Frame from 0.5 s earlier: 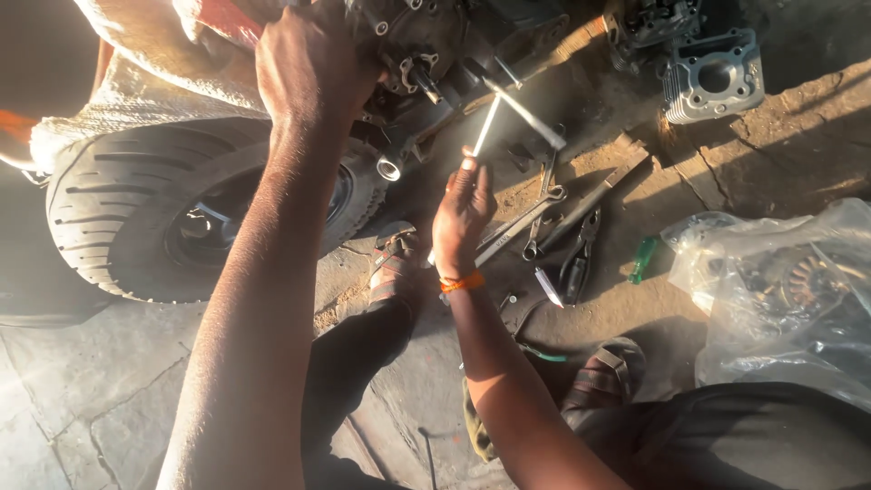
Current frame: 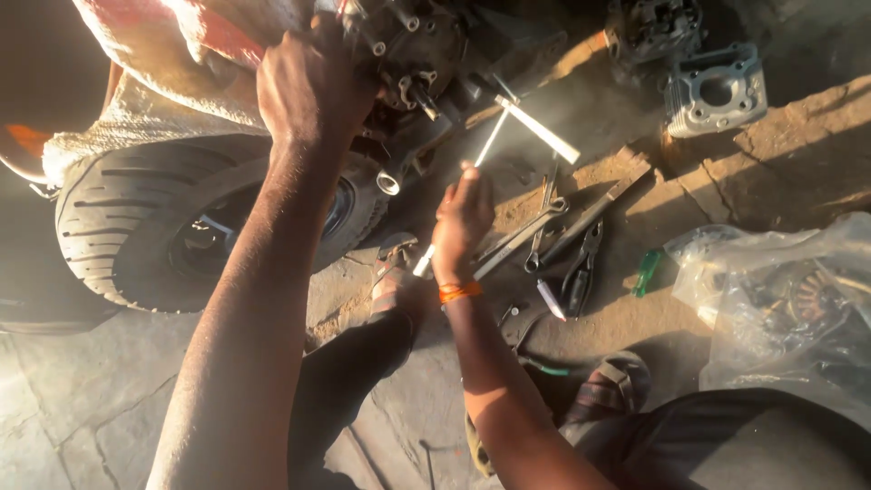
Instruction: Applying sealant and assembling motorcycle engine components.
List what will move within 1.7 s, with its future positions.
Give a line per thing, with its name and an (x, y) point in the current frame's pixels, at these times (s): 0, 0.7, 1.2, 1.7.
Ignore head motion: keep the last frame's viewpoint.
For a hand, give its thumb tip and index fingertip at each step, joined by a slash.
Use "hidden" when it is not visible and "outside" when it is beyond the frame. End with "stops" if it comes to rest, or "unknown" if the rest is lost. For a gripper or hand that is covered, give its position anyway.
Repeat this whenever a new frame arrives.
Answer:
metal T-handle socket wrench: (490, 140) (462, 197) (429, 192) (419, 198)
right hand: (476, 173)/(462, 165) (450, 221)/(429, 221) (423, 202)/(420, 202) (420, 207)/(421, 199)

